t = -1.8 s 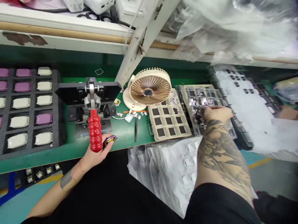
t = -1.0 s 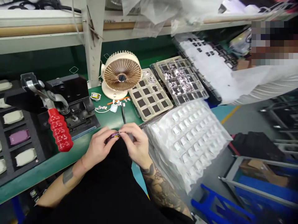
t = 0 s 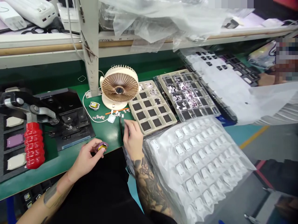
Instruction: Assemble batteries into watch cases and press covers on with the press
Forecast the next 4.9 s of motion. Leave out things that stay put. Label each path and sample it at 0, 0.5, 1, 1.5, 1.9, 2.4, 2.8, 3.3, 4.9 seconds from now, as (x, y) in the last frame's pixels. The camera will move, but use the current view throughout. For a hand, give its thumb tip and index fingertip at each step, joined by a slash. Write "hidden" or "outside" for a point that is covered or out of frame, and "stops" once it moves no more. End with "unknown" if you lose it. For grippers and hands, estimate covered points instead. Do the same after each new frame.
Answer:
purple watch case with battery: (101, 147) (102, 146) (101, 146) (107, 151) hidden hidden hidden hidden hidden
left hand: (104, 147)/(105, 147) (103, 149)/(105, 147) (101, 149)/(103, 146) (111, 169)/(112, 149) (158, 190)/(151, 187) (160, 185)/(154, 180) (160, 185)/(158, 180) (156, 182)/(155, 184) (161, 203)/(160, 199)
right hand: (125, 127)/(122, 120) (125, 117)/(123, 117) (130, 128)/(127, 121) outside (183, 215)/(179, 207) (204, 200)/(202, 191) (187, 202)/(188, 198) (169, 221)/(168, 218) outside

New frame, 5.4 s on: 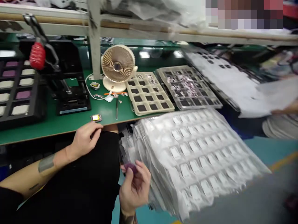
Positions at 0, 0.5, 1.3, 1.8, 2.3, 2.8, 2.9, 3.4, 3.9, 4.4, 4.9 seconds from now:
purple watch case with battery: (96, 118) (83, 107) (69, 100) (72, 101) (65, 104) (59, 106) (59, 110) (57, 106) (54, 96) (52, 85) hidden
purple back cover: (131, 168) (97, 103) (67, 97) (70, 98) (64, 103) (58, 105) (58, 109) (56, 105) (54, 95) (51, 85) hidden
red-handled press lever: (37, 56) (37, 56) (37, 56) (37, 56) (64, 70) outside (48, 4) (48, 4) (48, 4) (48, 4) (62, 50)
closed white watch case: hidden hidden hidden hidden hidden hidden hidden hidden (86, 98) (42, 96) outside
left hand: (104, 135)/(104, 128) (88, 111)/(89, 104) (68, 101)/(73, 96) (72, 103)/(77, 97) (63, 104)/(70, 101) (65, 109)/(66, 107) (66, 113)/(67, 109) (64, 113)/(63, 103) (71, 104)/(77, 103) (35, 97)/(37, 92) outside
right hand: (129, 172)/(134, 167) (99, 111)/(102, 104) (76, 108)/(71, 99) (79, 103)/(78, 102) (74, 91)/(75, 85) (61, 61)/(68, 46) (70, 78)/(69, 66) (77, 100)/(73, 100) (90, 102)/(85, 91) (60, 70)/(53, 46) (20, 53)/(18, 35)

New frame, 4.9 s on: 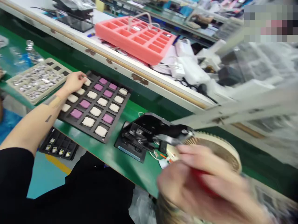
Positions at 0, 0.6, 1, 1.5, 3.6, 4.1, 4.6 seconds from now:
red-handled press lever: (201, 179) (230, 144) stops
foam tray of closed watch cases: (93, 105) (93, 105) (93, 105) (93, 105) hidden hidden (154, 100)
left hand: (87, 81)/(86, 79) (122, 149)/(129, 150) (134, 147)/(140, 145) (100, 101)/(104, 94) unknown
right hand: (167, 168)/(182, 161) (258, 175)/outside (158, 167)/(161, 161) (142, 165)/(143, 162) (135, 165)/(135, 160) (135, 168)/(135, 162) (135, 169)/(134, 172)

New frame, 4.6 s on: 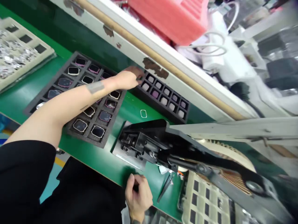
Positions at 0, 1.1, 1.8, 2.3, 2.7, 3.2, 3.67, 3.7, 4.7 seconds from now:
foam tray of closed watch cases: (162, 95) (182, 108) stops
white watch case with battery: (98, 131) (90, 135) (125, 158) (125, 159) (126, 160) (124, 157) (134, 169) (133, 167) (130, 172)
black tweezers: (165, 188) (165, 188) (149, 191) (144, 179) (144, 181) (150, 190) (162, 196) (168, 203) (183, 194)
left hand: (138, 85)/(142, 82) (87, 140)/(100, 132) (131, 164)/(130, 151) (129, 166)/(131, 153) (129, 167)/(131, 154) (129, 165)/(128, 148) (134, 169)/(136, 159) (135, 168)/(135, 157) (134, 177)/(133, 171)
right hand: (132, 176)/(131, 180) (176, 197)/(173, 188) (144, 184)/(147, 182) (137, 175)/(138, 172) (137, 175)/(137, 173) (145, 189)/(146, 185) (166, 198)/(162, 194) (172, 205)/(168, 200) (182, 206)/(187, 201)

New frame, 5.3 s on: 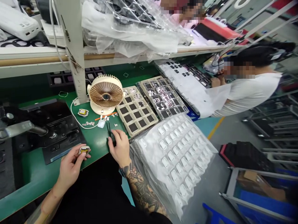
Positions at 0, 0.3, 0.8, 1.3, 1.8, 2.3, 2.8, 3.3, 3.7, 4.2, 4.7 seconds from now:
white watch case with battery: (84, 150) (85, 151) (82, 149) (85, 152) (84, 152) (84, 154) (86, 151) (81, 151) (84, 153) (89, 152) (64, 153)
white back cover: hidden hidden hidden hidden hidden hidden hidden hidden (159, 149) (107, 142) (62, 163)
left hand: (85, 153)/(85, 145) (85, 154)/(86, 146) (82, 150)/(82, 148) (86, 154)/(87, 149) (85, 154)/(87, 148) (85, 157)/(85, 150) (87, 152)/(86, 142) (84, 152)/(82, 145) (87, 153)/(84, 146) (92, 152)/(92, 146) (69, 157)/(63, 146)
right hand: (111, 137)/(111, 130) (116, 127)/(114, 121) (101, 133)/(103, 130) (113, 125)/(109, 122) (96, 126)/(93, 122) (136, 137)/(134, 131) (165, 144)/(167, 137) (165, 144)/(163, 140) (159, 151)/(158, 146) (111, 146)/(106, 145) (69, 171)/(60, 168)

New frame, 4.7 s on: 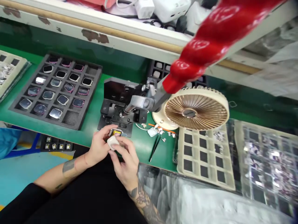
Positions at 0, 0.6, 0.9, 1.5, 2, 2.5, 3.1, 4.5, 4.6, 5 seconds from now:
red-handled press lever: (214, 40) (214, 40) (214, 40) (214, 40) (234, 40) (132, 37) stops
white watch case with battery: (115, 133) (124, 141) (125, 142) (111, 134) (106, 132) (122, 148) (126, 146) (125, 142) (124, 145) (120, 144)
white back cover: (113, 142) (124, 138) (126, 140) (111, 133) (106, 131) (123, 148) (126, 145) (126, 141) (124, 143) (120, 143)
left hand: (118, 140)/(118, 127) (122, 142)/(127, 131) (123, 143)/(128, 134) (108, 129)/(113, 125) (110, 139)/(108, 129) (125, 151)/(125, 144) (131, 153)/(128, 137) (126, 143)/(127, 140) (125, 144)/(126, 142) (119, 144)/(124, 138)
right hand: (113, 151)/(112, 145) (127, 147)/(123, 143) (128, 146)/(130, 137) (136, 136)/(136, 129) unknown

